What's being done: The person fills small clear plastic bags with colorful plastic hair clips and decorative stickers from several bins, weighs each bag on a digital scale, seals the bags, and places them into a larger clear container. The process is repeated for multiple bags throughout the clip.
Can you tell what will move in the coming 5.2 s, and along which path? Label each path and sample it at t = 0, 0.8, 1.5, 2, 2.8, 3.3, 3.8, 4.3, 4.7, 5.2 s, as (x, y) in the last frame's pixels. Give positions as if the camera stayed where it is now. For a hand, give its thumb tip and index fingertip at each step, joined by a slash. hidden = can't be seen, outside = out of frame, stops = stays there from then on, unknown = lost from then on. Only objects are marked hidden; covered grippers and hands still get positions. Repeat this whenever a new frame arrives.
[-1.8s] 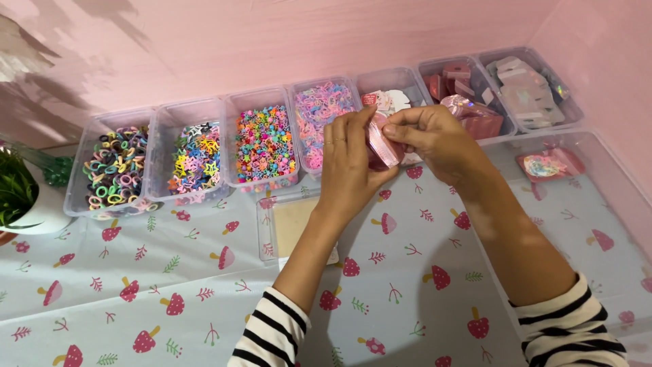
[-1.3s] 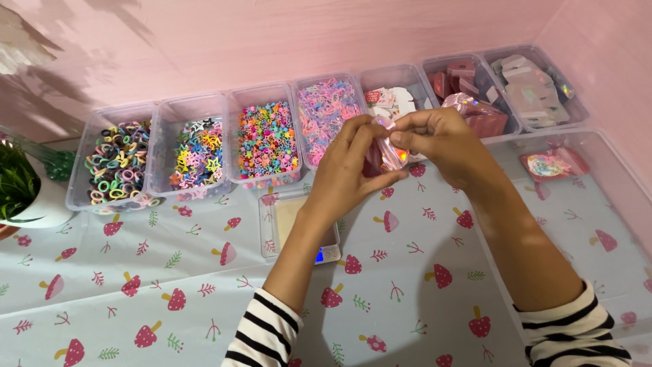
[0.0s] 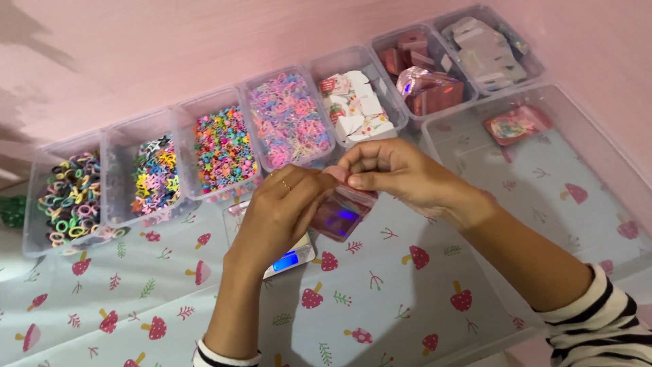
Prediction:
shiny pink zip pouch: (341, 209) (354, 225) (378, 184) (379, 176) (350, 172) (308, 171) (238, 201) (238, 201) (246, 199) (256, 188)
white floral thank-you card: hidden hidden hidden hidden hidden hidden hidden (357, 109) (329, 115) (265, 130)
left hand: (331, 190)/(337, 185) (365, 195)/(361, 201) (380, 200)/(372, 206) (365, 192)/(363, 200) (370, 182)/(341, 142) (325, 179)/(295, 156) (252, 187)/(230, 177) (252, 190)/(231, 180) (252, 197)/(241, 182) (261, 188)/(238, 177)
right hand: (347, 182)/(336, 175) (376, 205)/(363, 170) (383, 190)/(389, 161) (382, 177)/(393, 157) (366, 163)/(369, 162) (343, 106)/(334, 110) (357, 105)/(353, 99) (369, 116)/(357, 106) (366, 76)/(364, 89) (287, 134)/(283, 107)

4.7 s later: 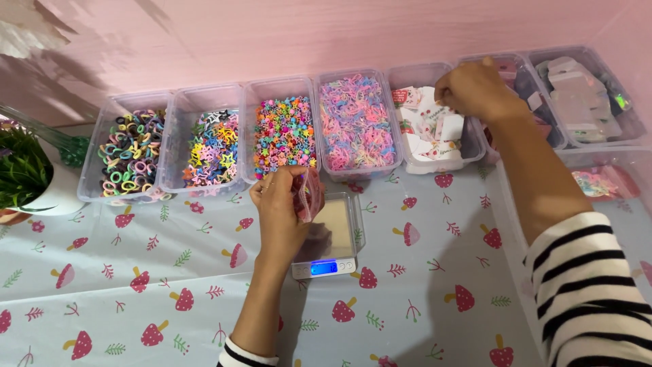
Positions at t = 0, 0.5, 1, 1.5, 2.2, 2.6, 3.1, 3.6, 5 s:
shiny pink zip pouch: (309, 195) (319, 186) (307, 194) (302, 203) (301, 209) (282, 207) (294, 206) (222, 192) (234, 182)
white floral thank-you card: (404, 127) (354, 132) (311, 184) (301, 202) (300, 213) (282, 212) hidden hidden hidden
left hand: (314, 194)/(309, 177) (323, 186)/(305, 170) (333, 206)/(289, 173) (322, 215)/(286, 184) (323, 222)/(294, 187) (309, 213)/(280, 184) (310, 218)/(282, 185) (239, 202)/(205, 184) (248, 196)/(218, 173)
right hand: (449, 95)/(442, 107) (376, 141)/(380, 113) (326, 174)/(324, 169) (316, 201)/(315, 196) (309, 204)/(302, 201) (297, 221)/(286, 205) (287, 236)/(278, 209) (308, 149)/(298, 141) (370, 147)/(366, 139)

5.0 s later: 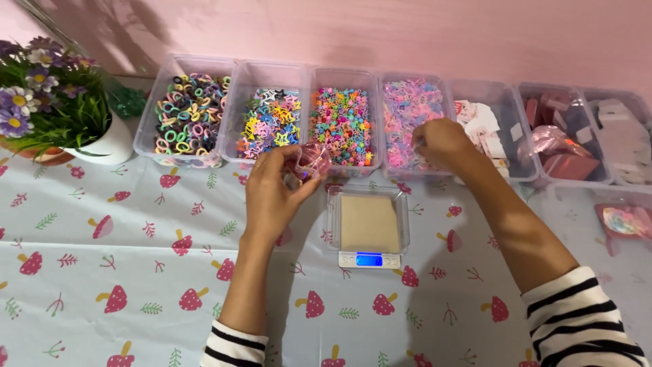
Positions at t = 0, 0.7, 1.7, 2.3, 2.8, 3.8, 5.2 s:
shiny pink zip pouch: (309, 164) (302, 162) (302, 159) (300, 163) (298, 169) (302, 170) (298, 155)
small teal hair clip: hidden hidden (340, 115) (327, 132) (314, 148) hidden hidden
left hand: (319, 181)/(296, 152) (312, 178)/(288, 151) (313, 174)/(289, 151) (321, 172)/(292, 149) (323, 172)/(293, 149) (330, 175)/(298, 147) (317, 169)/(282, 144)
right hand: (419, 154)/(414, 146) (333, 164)/(329, 153) (344, 117)/(338, 109) (309, 150)/(306, 141) (304, 161)/(302, 155) (310, 158)/(310, 151) (350, 108)/(347, 102)

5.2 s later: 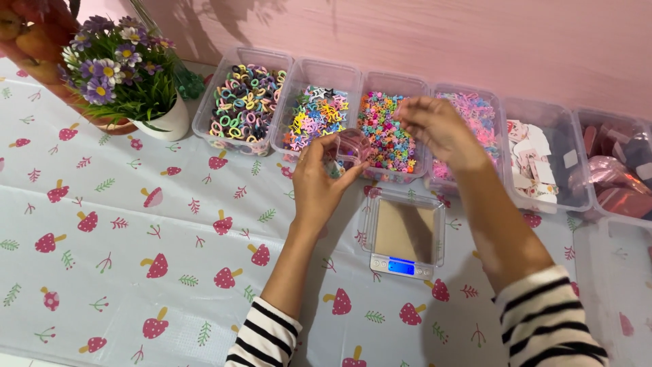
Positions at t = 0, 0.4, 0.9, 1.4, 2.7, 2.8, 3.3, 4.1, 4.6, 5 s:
shiny pink zip pouch: (348, 152) (342, 161) (344, 162) (341, 164) (349, 153) (350, 154) (344, 163) (337, 148) (344, 153) (347, 154)
small pink hair clip: (400, 115) (354, 148) (353, 147) hidden hidden hidden hidden hidden hidden hidden
right hand: (403, 113)/(401, 106) (355, 148)/(349, 146) (358, 152)/(353, 144) (355, 160)/(348, 141) (394, 123)/(394, 117) (395, 117)/(396, 107) (350, 148)/(346, 140) (407, 144)/(404, 142) (388, 163)/(385, 157) (370, 137)/(369, 126)

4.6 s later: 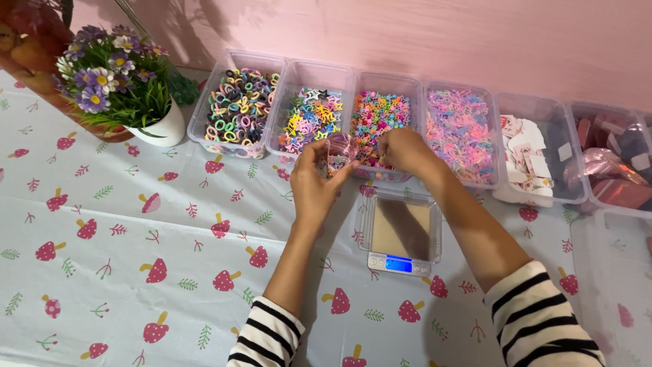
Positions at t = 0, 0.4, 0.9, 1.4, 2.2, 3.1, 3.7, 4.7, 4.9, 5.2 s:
shiny pink zip pouch: (339, 153) (342, 154) (341, 158) (340, 152) (340, 152) (337, 160) (358, 167) (364, 163) stops
small green hair clip: hidden hidden (342, 161) hidden hidden (340, 166) (359, 171) (370, 169) stops
left hand: (359, 166)/(327, 144) (362, 168)/(331, 145) (356, 168)/(330, 144) (358, 166)/(326, 142) (359, 166)/(328, 143) (357, 171)/(329, 135) (339, 150)/(348, 143) (372, 180)/(363, 146) (376, 178)/(367, 154) (381, 183)/(382, 158)
right hand: (384, 162)/(382, 156) (364, 137)/(362, 125) (342, 150)/(340, 149) (383, 166)/(381, 159) (380, 125)/(376, 106) (347, 154)/(341, 140) (365, 164)/(359, 120) (388, 162)/(364, 116) (381, 170)/(364, 116) (378, 169)/(361, 107)

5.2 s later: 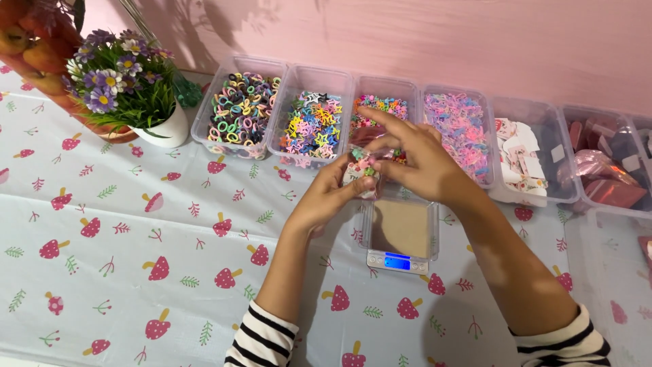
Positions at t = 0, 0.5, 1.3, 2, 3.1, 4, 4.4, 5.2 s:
shiny pink zip pouch: (365, 165) (370, 168) (367, 183) (376, 194) (381, 188) (381, 181) (515, 125) (507, 189)
white floral thank-you card: (360, 177) (369, 183) (367, 196) (376, 205) (382, 201) (380, 194) (504, 143) (508, 199)
small teal hair clip: (358, 154) (363, 159) hidden hidden (370, 179) hidden hidden hidden
small pink hair clip: hidden hidden (377, 173) (383, 186) (390, 177) (396, 169) (543, 121) hidden
small green hair clip: (369, 172) (374, 173) (372, 185) (379, 196) (384, 189) (388, 179) (524, 129) hidden
left hand: (378, 181)/(379, 158) (366, 173)/(376, 151) (363, 163)/(361, 160) (373, 181)/(369, 176) (361, 175)/(358, 173) (376, 174)/(369, 148) (318, 201)/(321, 175) (307, 214)/(309, 195)
right hand: (375, 168)/(359, 108) (383, 165)/(371, 111) (375, 162)/(373, 160) (379, 177)/(374, 174) (391, 167)/(385, 168) (399, 155)/(393, 153) (548, 105)/(548, 113) (526, 173)/(521, 166)

